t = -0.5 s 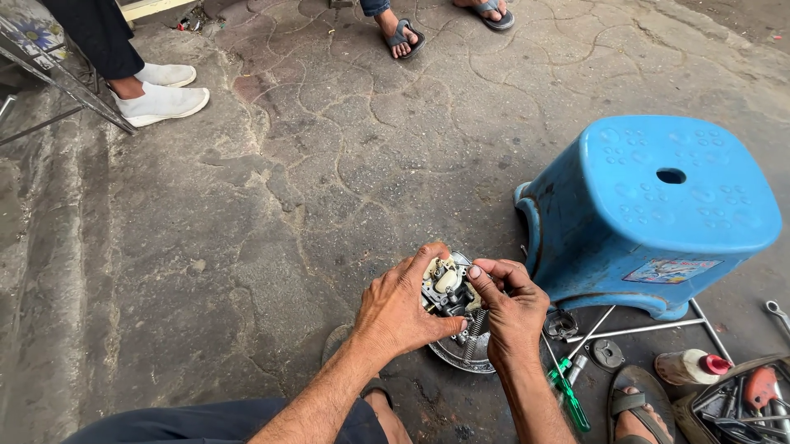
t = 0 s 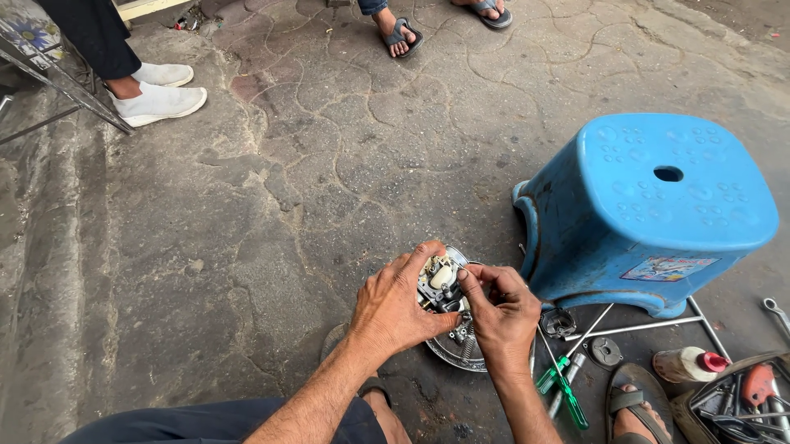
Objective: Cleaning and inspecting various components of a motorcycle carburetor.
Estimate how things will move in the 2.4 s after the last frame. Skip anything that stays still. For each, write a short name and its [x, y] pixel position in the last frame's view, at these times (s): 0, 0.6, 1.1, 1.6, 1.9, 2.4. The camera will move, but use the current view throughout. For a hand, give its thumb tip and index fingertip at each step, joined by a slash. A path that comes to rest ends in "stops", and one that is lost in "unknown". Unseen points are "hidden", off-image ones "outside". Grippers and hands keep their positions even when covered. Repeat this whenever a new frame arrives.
left hand: [461, 322]/[440, 249] [451, 320]/[439, 249] [448, 325]/[444, 255] [449, 327]/[446, 258] [452, 331]/[450, 259] [446, 339]/[452, 247]

